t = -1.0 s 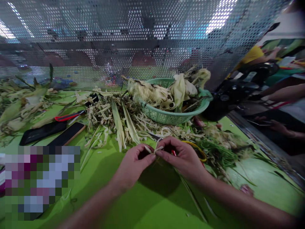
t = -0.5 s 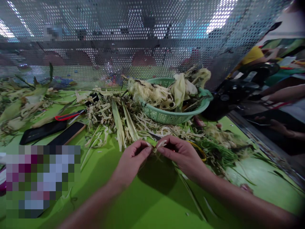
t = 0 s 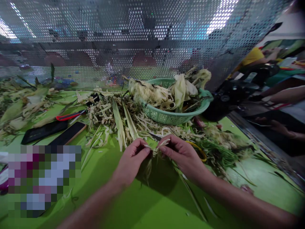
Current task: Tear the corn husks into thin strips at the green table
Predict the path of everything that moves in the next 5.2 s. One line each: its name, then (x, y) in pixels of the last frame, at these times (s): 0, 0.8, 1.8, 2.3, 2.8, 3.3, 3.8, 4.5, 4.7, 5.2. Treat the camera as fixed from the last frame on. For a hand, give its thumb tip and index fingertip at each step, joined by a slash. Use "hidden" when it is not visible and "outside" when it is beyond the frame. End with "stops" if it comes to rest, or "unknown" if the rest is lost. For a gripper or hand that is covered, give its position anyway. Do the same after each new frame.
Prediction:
knotted corn husk strips: (155, 151) (157, 150) (158, 148) (160, 148) (159, 149) (159, 148) (156, 153) (154, 149) (149, 145) (139, 165)
left hand: (149, 148)/(149, 151) (155, 154)/(155, 156) (150, 153)/(153, 154) (151, 157)/(149, 157) (151, 156)/(151, 157) (150, 155)/(152, 153) (154, 155)/(153, 151) (154, 153)/(153, 151) (146, 142)/(143, 141) (137, 152)/(132, 149)
right hand: (160, 147)/(161, 149) (162, 144)/(164, 148) (165, 140)/(168, 143) (166, 140)/(170, 143) (167, 138)/(171, 142) (166, 140)/(169, 143) (158, 151)/(161, 154) (157, 149)/(157, 146) (152, 154)/(153, 148) (140, 170)/(143, 176)

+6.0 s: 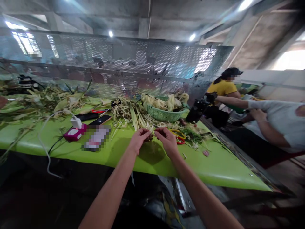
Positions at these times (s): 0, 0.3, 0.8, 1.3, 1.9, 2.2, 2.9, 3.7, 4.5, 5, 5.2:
left hand: (152, 132)/(150, 133) (155, 135)/(152, 134) (154, 135)/(151, 135) (151, 134)/(149, 133) (153, 135)/(151, 134) (152, 134)/(150, 133) (155, 134)/(152, 132) (155, 134)/(153, 134) (159, 139)/(158, 140) (154, 133)/(150, 131) (153, 133)/(150, 131)

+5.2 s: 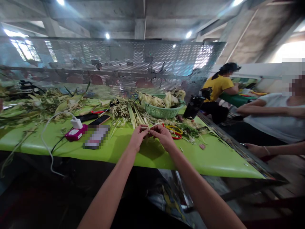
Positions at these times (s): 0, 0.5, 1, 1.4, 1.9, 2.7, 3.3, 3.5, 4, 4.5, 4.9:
left hand: (150, 128)/(147, 127) (150, 128)/(147, 129) (151, 129)/(149, 130) (154, 132)/(152, 133) (149, 128)/(147, 128) (154, 132)/(151, 132) (151, 130)/(148, 128) (150, 129)/(147, 129) (149, 129)/(147, 129) (153, 134)/(151, 135) (150, 130)/(149, 132)
right hand: (150, 130)/(151, 131) (150, 131)/(151, 131) (152, 129)/(154, 131) (153, 129)/(155, 131) (150, 131)/(151, 132) (153, 128)/(154, 130) (152, 129)/(152, 130) (151, 130)/(152, 132) (151, 130)/(151, 131) (151, 130)/(153, 131) (156, 127)/(156, 125)

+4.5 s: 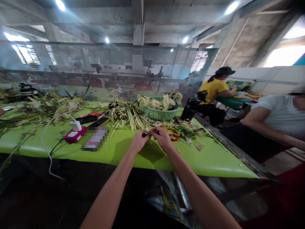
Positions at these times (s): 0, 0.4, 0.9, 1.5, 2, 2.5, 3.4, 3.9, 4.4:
left hand: (152, 136)/(150, 136) (148, 132)/(147, 134) (149, 134)/(147, 136) (149, 131)/(148, 133) (146, 129)/(143, 129) (146, 129)/(144, 129) (151, 132)/(151, 132) (151, 134)/(150, 135) (153, 135)/(151, 135)
right hand: (150, 132)/(151, 133) (154, 129)/(154, 127) (150, 131)/(149, 131) (152, 129)/(152, 130) (149, 132)/(151, 134) (149, 132)/(150, 131) (152, 130)/(154, 132) (151, 130)/(153, 131) (152, 129)/(155, 133)

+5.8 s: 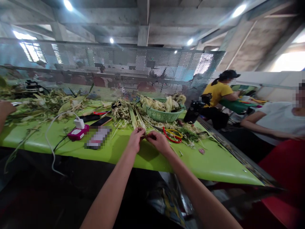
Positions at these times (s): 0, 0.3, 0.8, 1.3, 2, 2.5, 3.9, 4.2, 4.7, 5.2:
knotted corn husk strips: (144, 134) (145, 134) (144, 134) (144, 134) (143, 130) (151, 143) stops
wide green corn husk: (133, 118) (133, 118) (133, 118) (133, 118) (133, 118) (133, 118) (140, 115) (142, 111) stops
narrow pale corn husk: (140, 119) (140, 119) (140, 119) (140, 119) (140, 119) (140, 119) (143, 115) (144, 115) stops
left hand: (146, 130)/(142, 130) (144, 129)/(141, 129) (146, 130)/(143, 131) (147, 130)/(144, 131) (144, 130)/(143, 131) (154, 138)/(155, 139) (143, 119)/(139, 118) (148, 121)/(144, 119) (146, 120)/(146, 118) (144, 117)/(147, 121)
right hand: (147, 138)/(147, 138) (146, 140)/(146, 140) (189, 132)/(186, 130) (191, 128)/(191, 129) (174, 126)/(170, 124) (147, 127)/(148, 127) (150, 122)/(149, 121) (149, 125)/(148, 120) (152, 121)/(150, 118) (154, 120)/(152, 119)

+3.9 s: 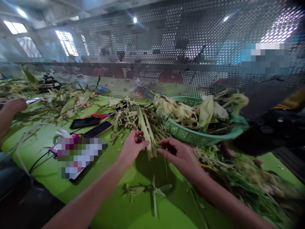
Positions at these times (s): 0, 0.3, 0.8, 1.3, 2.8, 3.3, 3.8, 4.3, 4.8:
wide green corn husk: (145, 132) (149, 127) (153, 129) (150, 127) (138, 127) stops
narrow pale corn husk: (151, 132) (152, 131) (156, 132) (154, 131) (155, 126) (146, 131) (149, 130) (148, 136) (148, 134)
left hand: (149, 141)/(144, 135) (158, 147)/(151, 139) (154, 144)/(154, 139) (150, 140)/(156, 145) (156, 139)/(156, 138) (155, 141)/(153, 143) (159, 145)/(156, 147) (160, 148)/(160, 147) (159, 149)/(157, 146)
right hand: (159, 150)/(159, 145) (158, 154)/(158, 143) (163, 150)/(162, 140) (168, 148)/(166, 144) (166, 146)/(173, 144) (160, 152)/(156, 148) (159, 151)/(159, 153) (160, 150)/(163, 150) (160, 151)/(159, 152)

